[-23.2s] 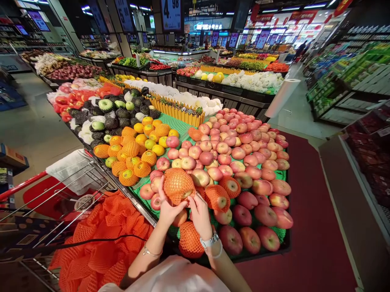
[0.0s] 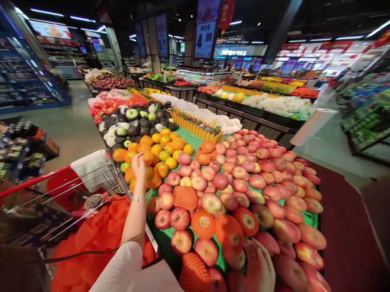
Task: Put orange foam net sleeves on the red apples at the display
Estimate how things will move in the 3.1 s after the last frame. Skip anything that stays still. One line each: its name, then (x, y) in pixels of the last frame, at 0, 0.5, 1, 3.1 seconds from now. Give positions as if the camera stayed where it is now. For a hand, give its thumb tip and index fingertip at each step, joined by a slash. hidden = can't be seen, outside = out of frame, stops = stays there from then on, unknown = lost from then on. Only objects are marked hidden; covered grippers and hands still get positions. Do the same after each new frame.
left hand: (141, 158)/(144, 155) (129, 232)/(127, 228) (117, 210)/(116, 213) (192, 226)/(196, 222)

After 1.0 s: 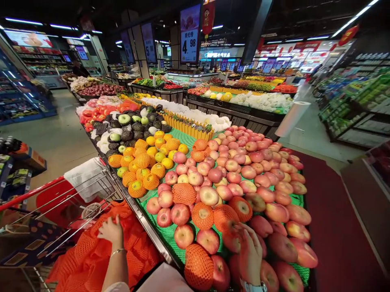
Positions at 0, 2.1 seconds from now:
left hand: (117, 215)/(117, 219) (192, 217)/(195, 213)
right hand: (243, 229)/(239, 227) (214, 227)/(213, 213)

